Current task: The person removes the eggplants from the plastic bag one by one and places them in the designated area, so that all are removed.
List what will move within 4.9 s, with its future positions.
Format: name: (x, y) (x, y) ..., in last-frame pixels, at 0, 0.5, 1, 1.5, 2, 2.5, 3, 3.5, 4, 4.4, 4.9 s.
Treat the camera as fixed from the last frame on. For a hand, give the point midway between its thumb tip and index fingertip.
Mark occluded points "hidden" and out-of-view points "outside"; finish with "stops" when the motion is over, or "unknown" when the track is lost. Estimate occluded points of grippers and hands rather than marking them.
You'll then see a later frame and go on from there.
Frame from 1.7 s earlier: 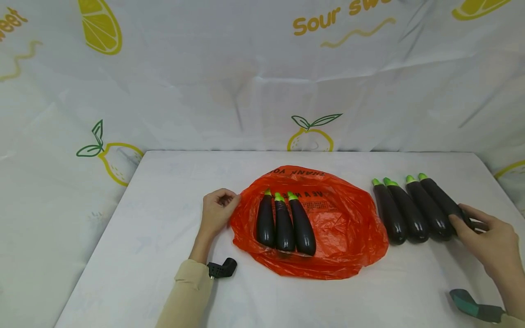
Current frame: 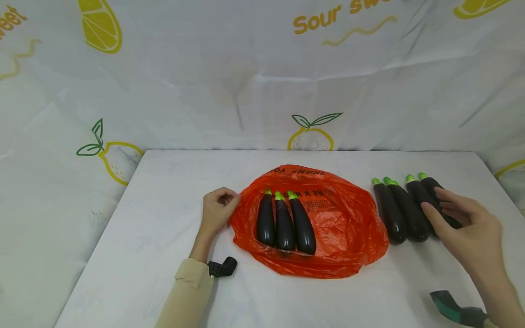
dark purple eggplant with green stem: (302, 224) (302, 224) (302, 224) (302, 224) (302, 224) (302, 222) (303, 221) (320, 220) stops
right hand: (438, 199) (406, 205) (379, 207) (348, 215) (318, 225) (307, 232) (314, 232) (331, 230) stops

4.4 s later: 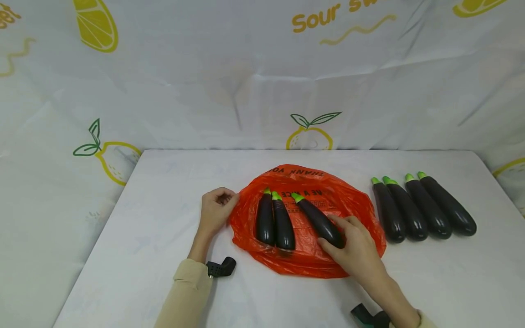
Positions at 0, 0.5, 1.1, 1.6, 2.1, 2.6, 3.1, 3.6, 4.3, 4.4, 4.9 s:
dark purple eggplant with green stem: (319, 220) (319, 220) (333, 219) (358, 209) (384, 200) (421, 191) (451, 185) (472, 187) (469, 197) stops
right hand: (329, 231) (332, 230) (349, 231) (375, 222) (401, 215) (440, 205) (472, 197) (498, 194) (500, 207) stops

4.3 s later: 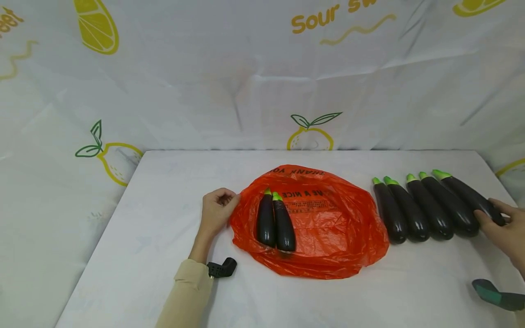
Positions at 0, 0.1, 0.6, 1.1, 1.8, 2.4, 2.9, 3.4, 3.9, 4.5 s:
dark purple eggplant with green stem: (470, 197) (471, 197) (467, 200) (464, 200) (461, 201) stops
right hand: (502, 208) (503, 208) (501, 208) (499, 209) (496, 209) (495, 208) (497, 203) (483, 197) (449, 194) (403, 198)

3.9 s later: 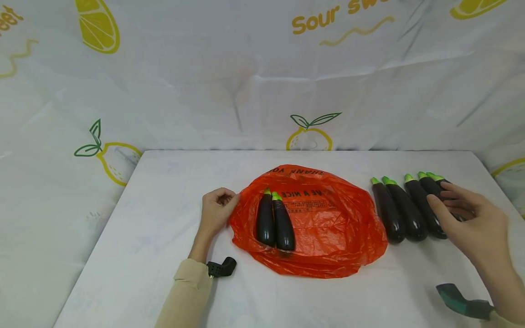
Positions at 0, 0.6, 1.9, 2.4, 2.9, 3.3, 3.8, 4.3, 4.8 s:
dark purple eggplant with green stem: (282, 223) (282, 223) (282, 223) (283, 222) (290, 219) (310, 217) (312, 219) (314, 222) (318, 223)
right hand: (446, 193) (402, 198) (299, 222) (288, 230) (298, 226) (317, 224) (320, 227) (319, 230) (324, 229)

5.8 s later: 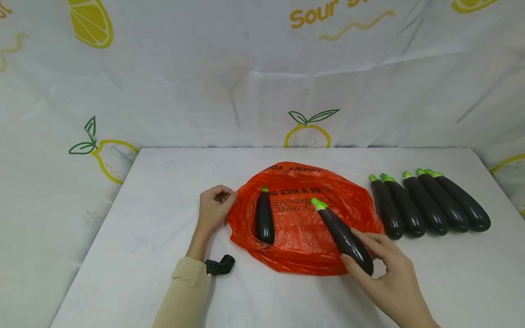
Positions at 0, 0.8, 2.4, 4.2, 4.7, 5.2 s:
dark purple eggplant with green stem: (344, 237) (383, 253) (433, 284) (426, 279) stops
right hand: (352, 246) (392, 265) (451, 303) (442, 290) (440, 283) (424, 257)

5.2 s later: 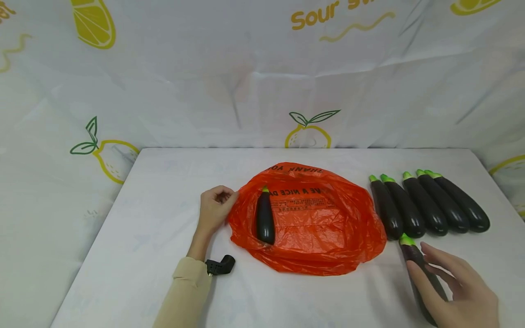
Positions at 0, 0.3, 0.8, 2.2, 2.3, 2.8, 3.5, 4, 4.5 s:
dark purple eggplant with green stem: (265, 218) (265, 218) (265, 218) (265, 218) (265, 218) (265, 218) (268, 216) (279, 217) (294, 219)
right hand: (423, 257) (406, 247) (383, 234) (291, 219) (286, 219) (273, 222) (275, 225) (285, 227) (302, 229)

